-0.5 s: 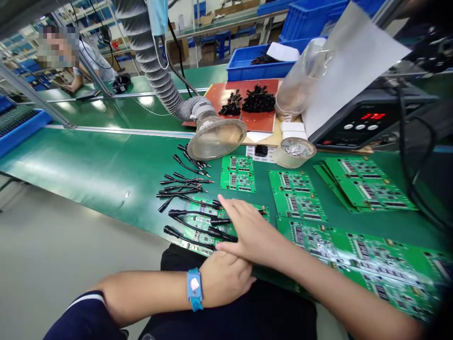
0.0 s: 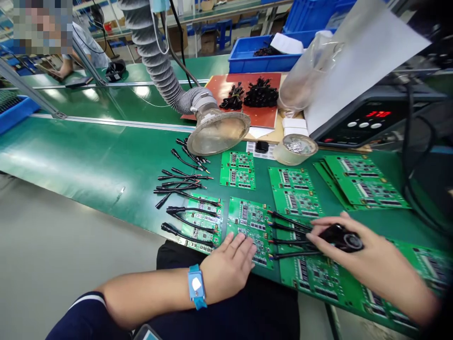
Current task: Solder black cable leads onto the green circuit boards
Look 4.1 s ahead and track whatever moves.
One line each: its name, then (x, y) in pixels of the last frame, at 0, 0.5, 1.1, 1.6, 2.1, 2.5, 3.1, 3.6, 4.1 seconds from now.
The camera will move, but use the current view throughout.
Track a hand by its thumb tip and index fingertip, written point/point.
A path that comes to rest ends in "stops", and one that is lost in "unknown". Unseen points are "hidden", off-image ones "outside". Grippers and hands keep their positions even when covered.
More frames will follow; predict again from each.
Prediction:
green circuit board with black cables: (201, 224) (201, 224) (199, 217) (247, 229) (253, 229) (260, 233) (274, 222) hidden hidden
green circuit board with black cables: (250, 231) (236, 235) (236, 235) hidden hidden hidden hidden hidden hidden
left hand: (252, 268)/(257, 247) (218, 284)/(226, 268) (202, 260)/(209, 244) (237, 225)/(230, 205) (246, 222)/(241, 201) (281, 229)/(267, 211) (313, 217)/(287, 192) unknown
right hand: (309, 234)/(313, 223) (210, 240)/(212, 200) (225, 213)/(224, 194) (340, 235)/(355, 232) (286, 266)/(287, 214) (298, 265)/(308, 212) (377, 240)/(389, 195) unknown

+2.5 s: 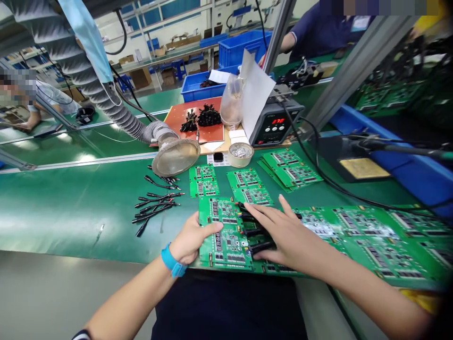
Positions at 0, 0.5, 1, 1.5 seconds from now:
green circuit board with black cables: (224, 232) (231, 226) hidden hidden
left hand: (226, 224)/(221, 211) (227, 209)/(221, 194) outside/(434, 115) unknown
right hand: (257, 251)/(247, 204) (273, 213)/(281, 180) unknown

